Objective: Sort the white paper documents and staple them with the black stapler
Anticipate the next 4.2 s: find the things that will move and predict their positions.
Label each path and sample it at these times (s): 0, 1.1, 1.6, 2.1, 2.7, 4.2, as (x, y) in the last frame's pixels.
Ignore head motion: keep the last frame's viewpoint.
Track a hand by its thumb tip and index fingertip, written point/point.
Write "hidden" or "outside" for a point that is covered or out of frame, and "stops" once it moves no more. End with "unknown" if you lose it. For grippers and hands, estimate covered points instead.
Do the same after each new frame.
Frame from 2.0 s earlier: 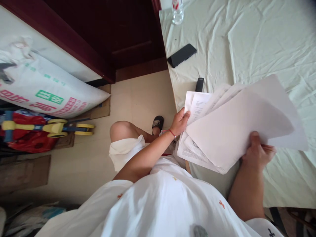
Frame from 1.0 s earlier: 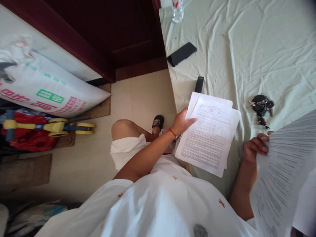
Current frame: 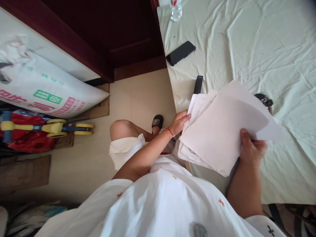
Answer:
stack of white paper documents: (222, 128) (220, 127) (220, 127) (218, 128) (218, 129) (212, 133)
right hand: (242, 129)/(243, 128) (238, 130)/(238, 130) (238, 130)/(237, 131) (237, 129)/(237, 129) (237, 129)/(240, 135) (240, 129)/(241, 132)

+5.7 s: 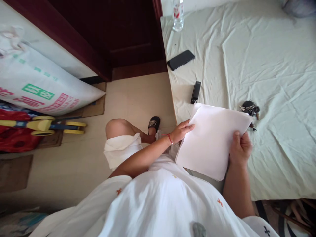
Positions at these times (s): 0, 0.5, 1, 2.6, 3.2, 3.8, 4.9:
stack of white paper documents: (210, 140) (246, 103) (233, 101) (220, 120) (216, 122) (200, 130) (203, 135)
left hand: (196, 126)/(201, 124) (202, 107)/(205, 100) (200, 117)/(200, 119) (185, 118)/(183, 116) (184, 123)/(184, 116) (186, 124)/(188, 118) (189, 122)/(193, 124)
right hand: (237, 132)/(233, 138) (292, 119)/(282, 110) (250, 115)/(251, 120) (233, 131)/(240, 127) (228, 138)/(234, 135) (232, 138)/(240, 128) (222, 124)/(225, 118)

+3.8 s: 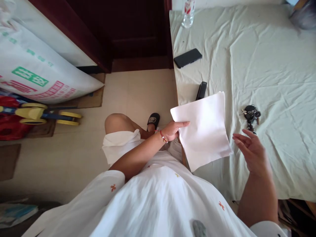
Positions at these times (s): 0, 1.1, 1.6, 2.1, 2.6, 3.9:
stack of white paper documents: (203, 130) (205, 135) (205, 141) (205, 145) (204, 137) (205, 135)
left hand: (191, 123)/(192, 118) (194, 121)/(196, 124) (196, 123)/(198, 125) (194, 121)/(197, 129) (195, 113)/(193, 117) (194, 100)/(206, 94)
right hand: (234, 140)/(241, 130) (225, 126)/(227, 120) (204, 109)/(199, 102) (200, 110)/(200, 115) (204, 104)/(202, 107) (208, 101)/(206, 103)

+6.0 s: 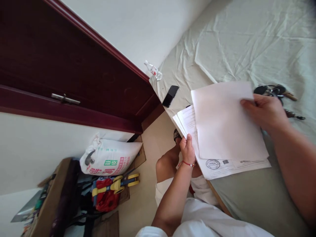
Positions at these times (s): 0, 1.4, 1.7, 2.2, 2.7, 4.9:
stack of white paper documents: (225, 128) (223, 130) (224, 130) (230, 117) (235, 123) (226, 129)
left hand: (190, 134)/(193, 132) (190, 134)/(190, 129) (188, 133)/(190, 130) (192, 133)/(178, 125) (193, 134)/(196, 133) (192, 133)/(193, 135)
right hand: (241, 103)/(238, 105) (234, 114)/(235, 112) (237, 111)/(239, 111) (245, 99)/(255, 94) (246, 98)/(258, 94) (251, 95)/(253, 85)

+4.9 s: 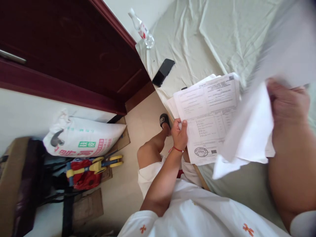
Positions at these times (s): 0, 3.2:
stack of white paper documents: (222, 118) (228, 113)
left hand: (185, 120)/(185, 122) (184, 119)/(178, 117)
right hand: (257, 84)/(260, 73) (246, 91)/(259, 84)

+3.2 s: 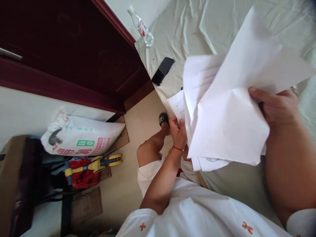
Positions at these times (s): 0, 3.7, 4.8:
stack of white paper documents: (227, 112) (221, 112) (216, 117)
left hand: (183, 118)/(178, 116) (182, 119)/(183, 125) (183, 118)/(185, 120)
right hand: (245, 90)/(258, 84) (235, 93)/(242, 91) (270, 79)/(264, 85)

